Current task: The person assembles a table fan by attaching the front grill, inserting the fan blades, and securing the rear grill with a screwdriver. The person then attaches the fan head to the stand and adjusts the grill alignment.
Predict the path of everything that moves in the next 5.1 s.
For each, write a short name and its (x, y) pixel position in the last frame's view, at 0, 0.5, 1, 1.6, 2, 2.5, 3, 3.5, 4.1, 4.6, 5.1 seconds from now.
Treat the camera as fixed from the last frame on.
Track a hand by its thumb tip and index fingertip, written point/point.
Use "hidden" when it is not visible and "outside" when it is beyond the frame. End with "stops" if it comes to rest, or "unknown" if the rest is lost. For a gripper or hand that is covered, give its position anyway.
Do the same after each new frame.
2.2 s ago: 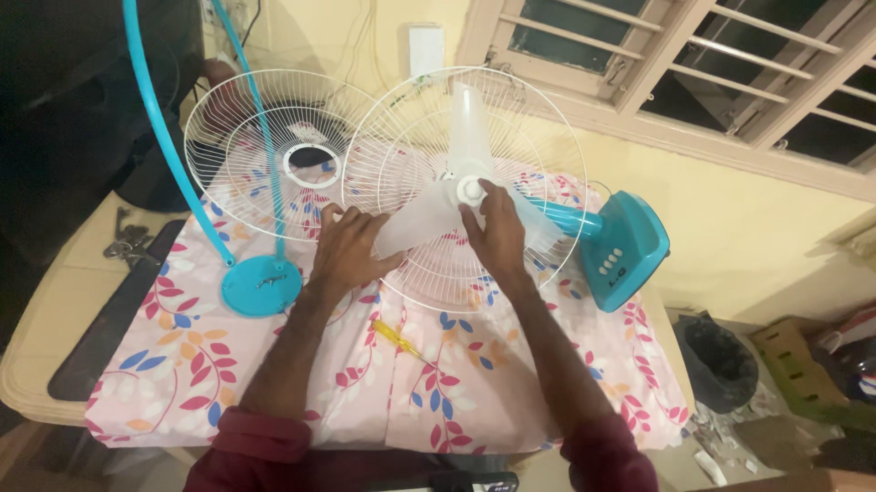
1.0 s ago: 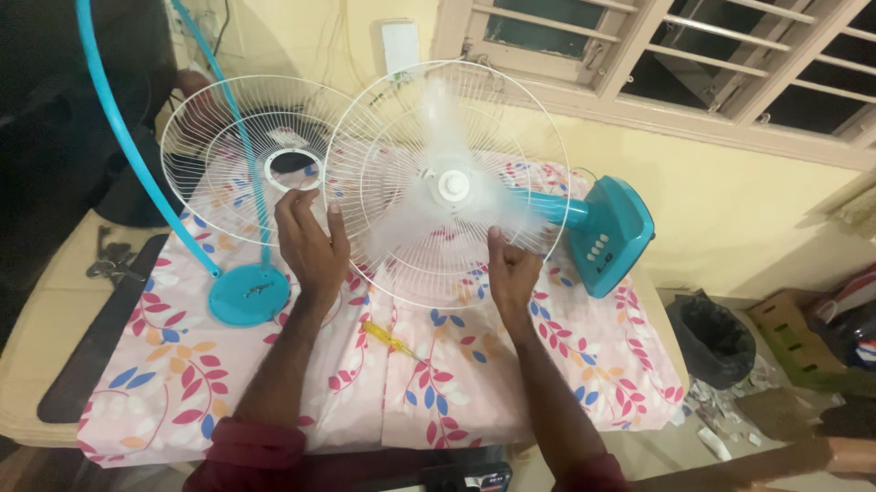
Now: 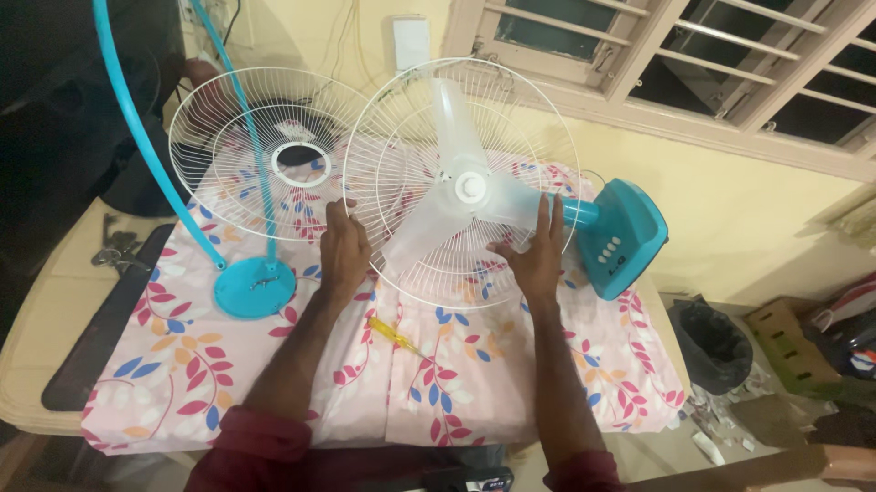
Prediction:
left hand: (355, 220)/(352, 203) (351, 216)/(348, 203) (352, 217)/(349, 204) (349, 218)/(345, 207) (349, 215)/(344, 205) (339, 208)/(337, 221) (321, 211)/(297, 203) (307, 215)/(259, 199) (319, 216)/(267, 220) (307, 220)/(259, 219) (301, 214)/(254, 200)
right hand: (489, 245)/(547, 193) (507, 233)/(544, 211) (510, 201)/(543, 169) (515, 216)/(530, 202) (513, 223)/(526, 208) (516, 227)/(518, 221) (515, 229)/(517, 226) (514, 230)/(518, 226) (514, 230)/(517, 225) (420, 269)/(427, 218) (431, 257)/(429, 224)

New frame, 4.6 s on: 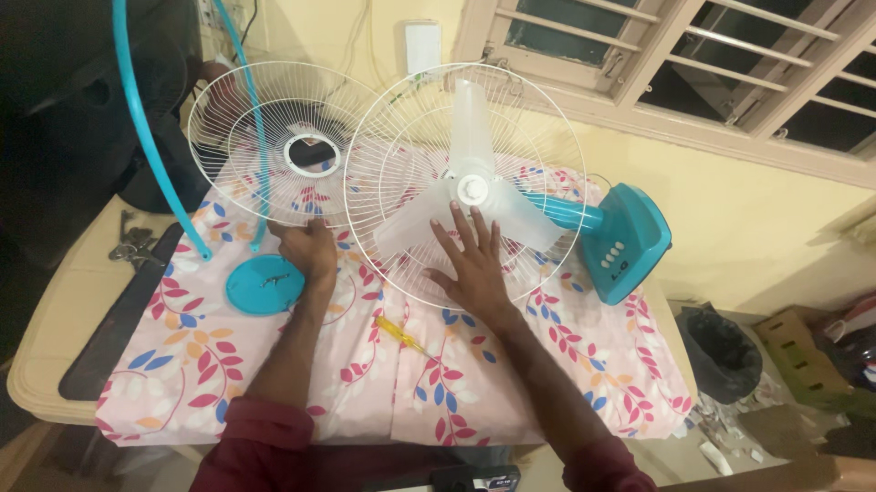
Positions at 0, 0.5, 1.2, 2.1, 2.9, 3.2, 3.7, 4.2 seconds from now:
white wire front grill with center ring: (311, 153) (304, 151) (296, 73) (318, 43) (450, 108) (477, 142) (467, 142) (459, 157)
left hand: (315, 221)/(269, 219) (310, 216)/(264, 201) (309, 202)/(269, 178) (228, 176)/(201, 188) (356, 213)/(323, 182) (386, 226)/(357, 198) (388, 223)/(384, 201) (370, 213)/(364, 200)
right hand: (425, 272)/(433, 222) (437, 260)/(435, 227) (440, 266)/(437, 226) (443, 266)/(439, 228) (467, 276)/(501, 211) (491, 268)/(512, 220) (494, 272)/(508, 222) (515, 256)/(554, 220)

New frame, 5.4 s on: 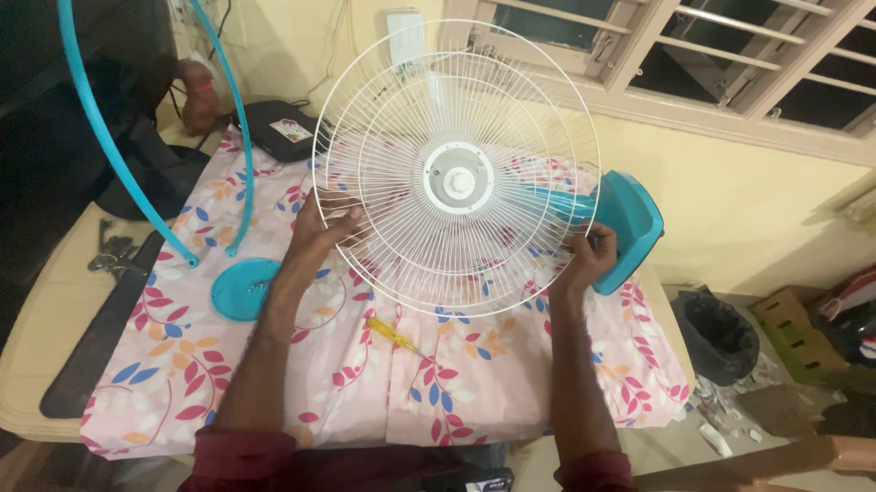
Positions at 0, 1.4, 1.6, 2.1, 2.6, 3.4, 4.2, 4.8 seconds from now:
white wire front grill with center ring: (457, 178) (449, 200) stops
round turquoise center cap: (249, 290) (249, 290) (249, 290) (248, 290) (265, 269) (279, 250) (305, 173) (440, 197)
left hand: (358, 215)/(346, 200) (289, 215)/(290, 207) (294, 250)/(305, 238) (273, 253)/(280, 256) (264, 242)/(283, 237) (261, 229)/(266, 220) (276, 191)/(264, 188) (411, 192)/(405, 186)
right hand: (575, 236)/(586, 225) (595, 229)/(602, 223) (594, 229)/(600, 223) (587, 226)/(592, 223) (585, 226)/(592, 223) (586, 225)/(590, 222) (581, 226)/(592, 218) (575, 224)/(591, 214)

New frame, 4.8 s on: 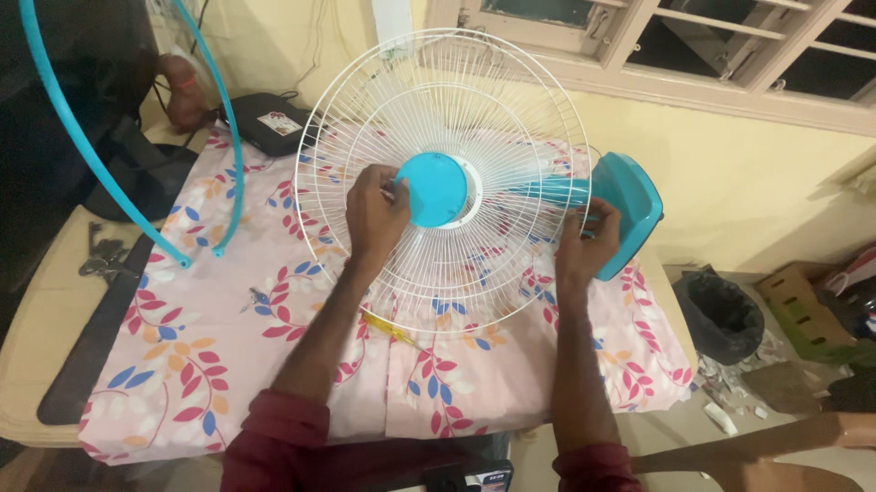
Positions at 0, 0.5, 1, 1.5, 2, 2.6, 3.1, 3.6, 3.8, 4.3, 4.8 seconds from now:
round turquoise center cap: (430, 189) (440, 193) (435, 194) (436, 199) (442, 204) (443, 201) (468, 199) (476, 198) (483, 188) (503, 184) (518, 190)
left hand: (403, 184)/(396, 177) (413, 197)/(399, 190) (411, 197)/(398, 191) (411, 203)/(405, 180) (412, 204)/(408, 182) (376, 192)/(355, 177) (330, 185)/(321, 175) (324, 179)/(333, 173) (320, 179)/(329, 175) stops
right hand: (571, 211)/(588, 200) (506, 208)/(511, 197) (460, 191)/(469, 178) (465, 198)/(471, 188) (468, 205)/(476, 196) (470, 206)/(477, 206) (497, 199)/(501, 194) (502, 201)/(515, 187) (499, 199)/(521, 185) (507, 198)/(548, 182) (524, 203)/(560, 186)

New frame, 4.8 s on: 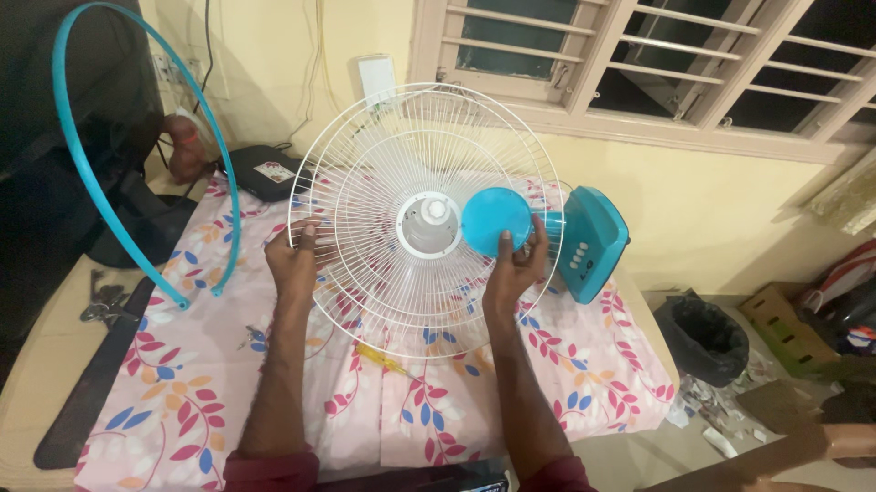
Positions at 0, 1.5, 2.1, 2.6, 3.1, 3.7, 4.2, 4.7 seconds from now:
white wire front grill with center ring: (428, 225) (434, 215) (416, 192) (426, 201) (426, 210) (438, 215) (433, 214) (429, 216)
round turquoise center cap: (495, 221) (440, 218) (618, 224) (442, 213) (456, 207) (437, 216) (444, 213) hidden
right hand: (504, 233)/(535, 216) (457, 204)/(466, 190) (633, 232)/(648, 228) (508, 210)/(487, 198) (489, 200)/(429, 190) (494, 218)/(448, 211) (493, 211)/(438, 202) unknown

